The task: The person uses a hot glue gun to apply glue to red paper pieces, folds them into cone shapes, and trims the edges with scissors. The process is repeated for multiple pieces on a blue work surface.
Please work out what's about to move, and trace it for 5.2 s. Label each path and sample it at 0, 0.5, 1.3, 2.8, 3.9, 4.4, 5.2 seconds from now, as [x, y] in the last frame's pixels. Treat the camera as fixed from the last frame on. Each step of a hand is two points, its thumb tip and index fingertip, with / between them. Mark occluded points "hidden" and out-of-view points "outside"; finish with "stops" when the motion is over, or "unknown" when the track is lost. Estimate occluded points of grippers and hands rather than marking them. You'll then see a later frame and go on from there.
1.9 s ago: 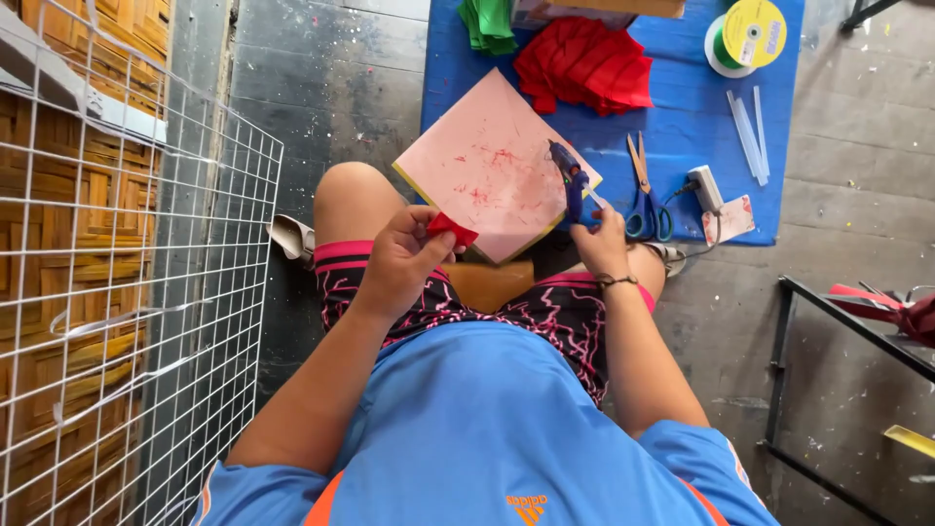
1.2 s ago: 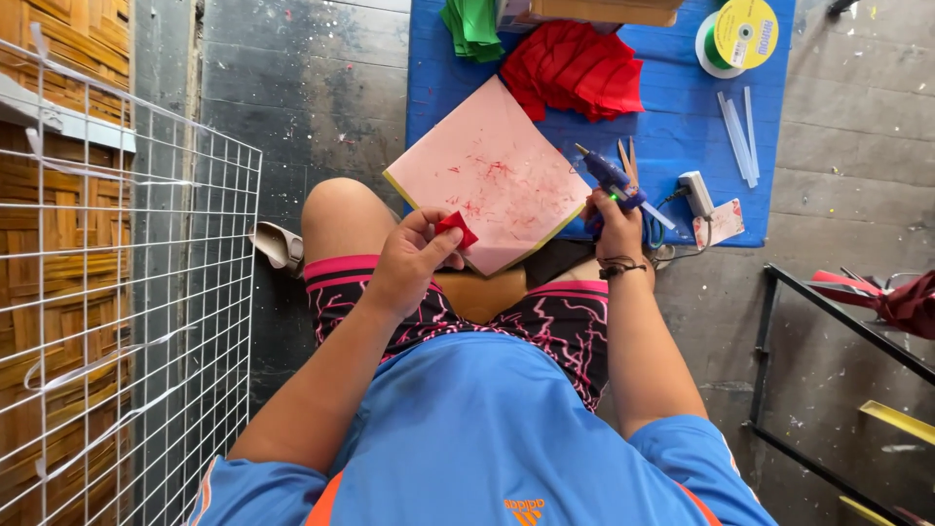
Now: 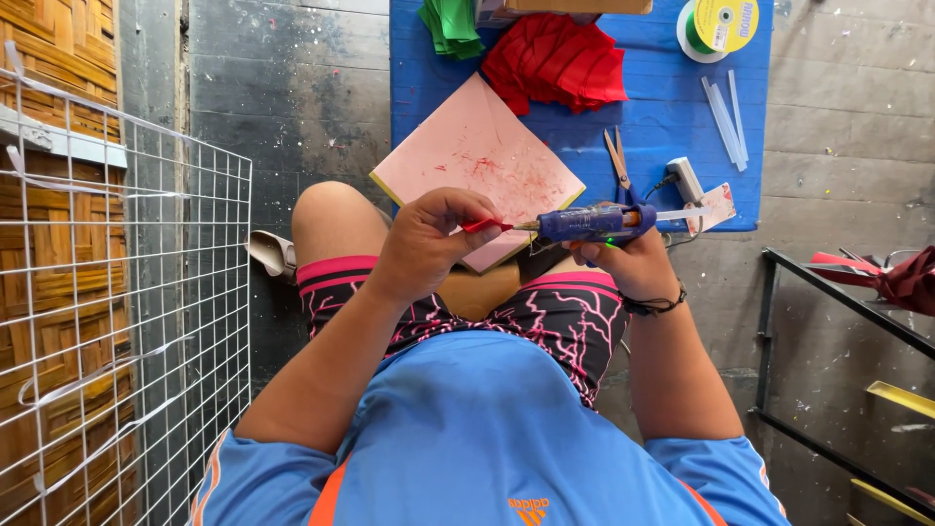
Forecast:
blue hot glue gun: [592, 225] [593, 227] [597, 235] [606, 245] [611, 254] [588, 174] [557, 184]
folded red petal piece: [486, 225] [486, 230] [484, 233] [493, 246] [495, 250] [463, 221] [448, 219]
left hand: [502, 234]/[490, 218] [500, 237]/[490, 223] [501, 239]/[494, 229] [508, 259]/[503, 245] [507, 263]/[501, 245] [471, 223]/[463, 213] [451, 218]/[448, 212]
right hand: [581, 247]/[578, 241] [581, 248]/[579, 242] [585, 256]/[588, 236] [587, 268]/[588, 247] [598, 280]/[601, 258] [572, 195]/[594, 203] [540, 198]/[558, 209]

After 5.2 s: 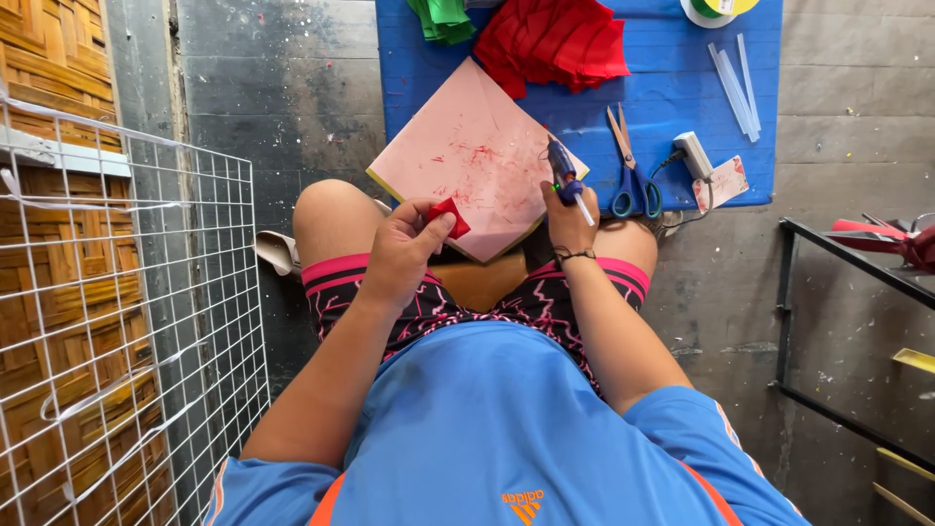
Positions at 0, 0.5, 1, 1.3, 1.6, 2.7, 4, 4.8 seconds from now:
folded red petal piece: [449, 218] [453, 218] [481, 231] [483, 232] [483, 230] [493, 238] [486, 242] [476, 219]
left hand: [451, 216]/[448, 210] [456, 217]/[454, 209] [488, 230]/[482, 216] [490, 235]/[484, 221] [485, 225]/[481, 214] [452, 231]/[471, 176] [497, 259]/[496, 250] [485, 227]/[472, 213]
right hand: [545, 185]/[564, 195] [530, 208]/[567, 179] [542, 240]/[545, 219] [499, 243]/[505, 242] [532, 232]/[525, 209] [509, 252]/[522, 260] [513, 254]/[515, 256] [539, 234]/[526, 216]

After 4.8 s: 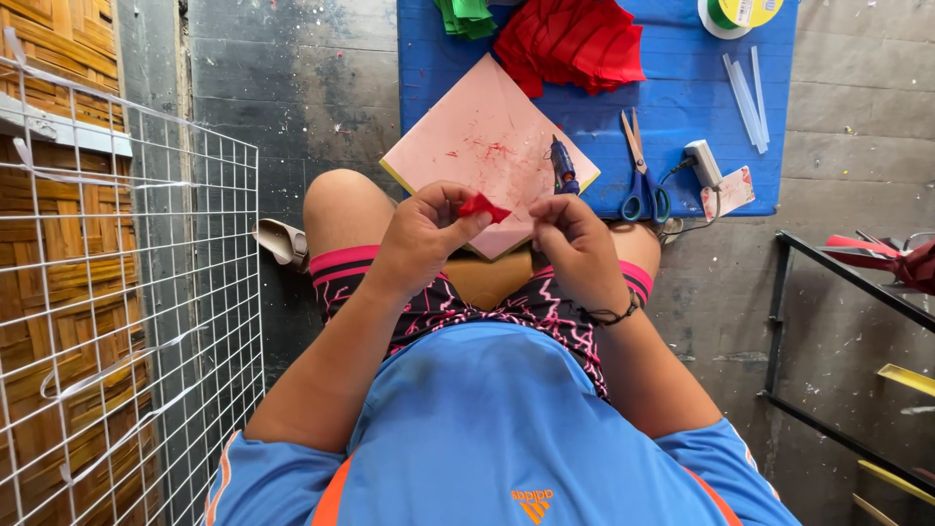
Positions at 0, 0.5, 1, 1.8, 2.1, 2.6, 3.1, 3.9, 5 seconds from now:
blue-handled scissors: [640, 171] [640, 171] [640, 171] [639, 159] [647, 157] [565, 234] [529, 279] [536, 271] [544, 264]
folded red petal piece: [484, 209] [490, 225] [504, 264] [487, 233] [478, 217] [487, 208] [479, 190] stops
left hand: [493, 217]/[479, 203] [496, 229]/[498, 223] [501, 268]/[502, 265] [480, 225]/[481, 219] [470, 207]/[471, 203] [479, 196]/[474, 196] [475, 191]/[465, 189] [485, 202]/[476, 194] [474, 198]/[466, 197]
right hand: [543, 229]/[531, 210] [501, 241]/[498, 229] [506, 271]/[510, 264] [632, 196]/[655, 183] [640, 189]/[656, 175] [554, 284]/[574, 216] [538, 339]/[521, 292] [541, 334]/[534, 280] [540, 329]/[546, 266]

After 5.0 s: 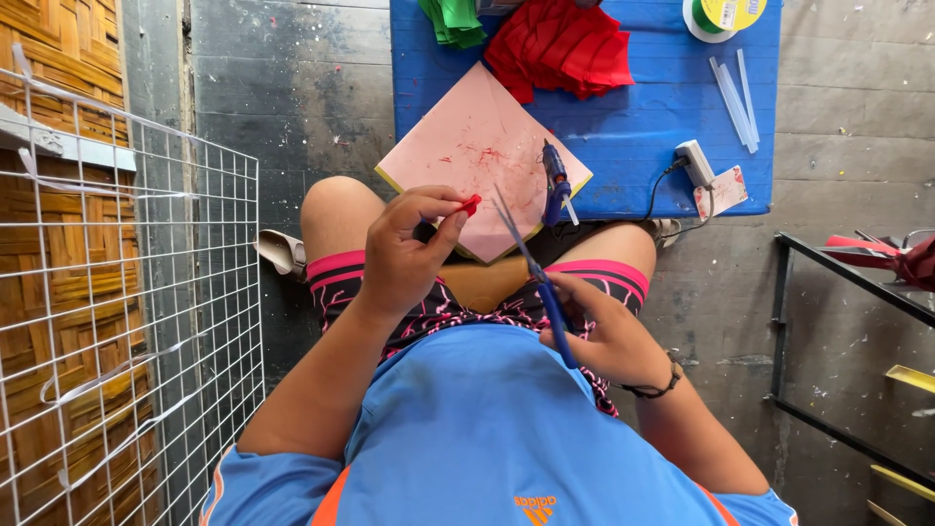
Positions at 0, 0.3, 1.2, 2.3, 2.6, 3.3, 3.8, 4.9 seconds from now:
blue-handled scissors: [536, 273] [531, 266] [628, 175] [599, 131] stops
folded red petal piece: [469, 205] [480, 212] [463, 193] [529, 227] [530, 226] [574, 121] hidden hidden
left hand: [466, 211]/[458, 210] [481, 218]/[474, 215] [450, 191]/[447, 187] [527, 204]/[525, 201] [524, 200]/[518, 214] [341, 204]/[319, 184] [313, 322]/[307, 308] [292, 268]/[271, 250]
right hand: [535, 337]/[539, 275] [528, 315]/[530, 263] [624, 202]/[640, 185] [543, 230]/[549, 243] [543, 217]/[545, 239] [586, 146]/[589, 149] outside [580, 32]/[586, 25]

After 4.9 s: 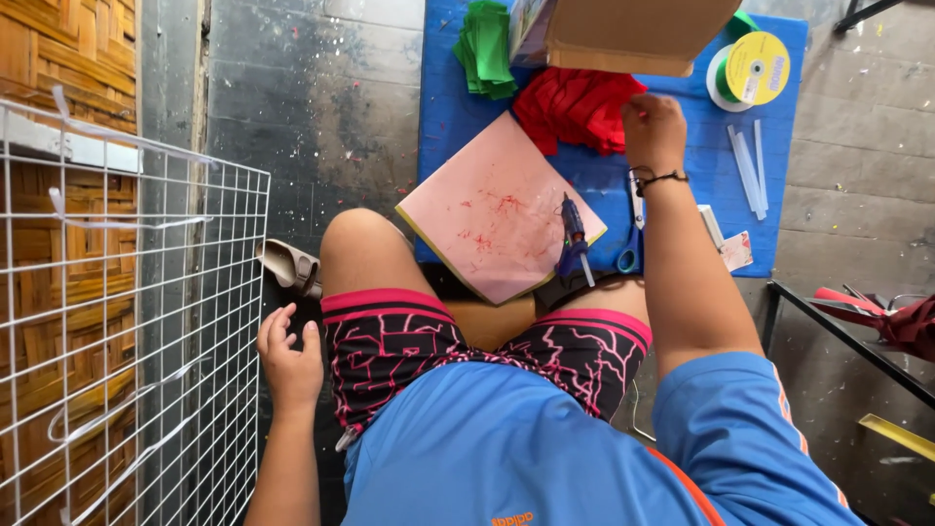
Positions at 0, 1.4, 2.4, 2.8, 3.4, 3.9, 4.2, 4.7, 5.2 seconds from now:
blue hot glue gun: [574, 229] [605, 230] [537, 224] [534, 223] [534, 215] [537, 231] [535, 221] [538, 231] [540, 237]
left hand: [311, 325]/[292, 306] [492, 241]/[484, 203] stops
right hand: [623, 105]/[629, 99] [590, 248]/[601, 257] [524, 244]/[530, 252] [520, 241]/[529, 250] [516, 232]/[526, 237] [520, 253]/[534, 259] [517, 239]/[529, 248] [523, 250]/[535, 260] [527, 255]/[538, 267]

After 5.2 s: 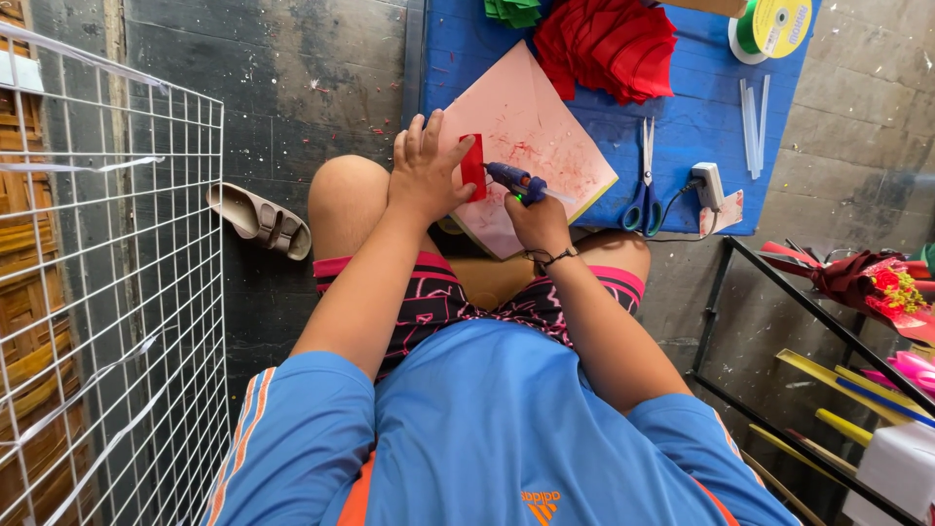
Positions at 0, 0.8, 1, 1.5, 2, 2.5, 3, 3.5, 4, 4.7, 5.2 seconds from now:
blue hot glue gun: [516, 181] [517, 197] [518, 199] [519, 207] [521, 218] [578, 259] [615, 216] [600, 188] [642, 205] stops
flat red petal piece: [472, 167] [472, 168] [474, 167] [473, 167] [474, 167] [475, 168] [476, 174] [497, 169] [541, 212] [574, 244] [590, 232]
left hand: [473, 186]/[472, 139] [473, 185]/[473, 139] [473, 185]/[473, 139] [472, 186]/[472, 139] [473, 185]/[473, 139] [470, 187]/[473, 140] [471, 176]/[456, 164] [486, 169]/[478, 167] [527, 211]/[516, 209] [564, 243]/[554, 240] [588, 268]/[562, 259]
right hand: [509, 200]/[517, 212] [514, 213]/[522, 223] [515, 217]/[524, 224] [515, 212]/[524, 218] [512, 232]/[523, 236] [561, 276]/[567, 275] [591, 225]/[595, 224] [571, 196]/[578, 203] [576, 300]/[566, 304] [579, 271]/[578, 272] [593, 266]/[589, 273]

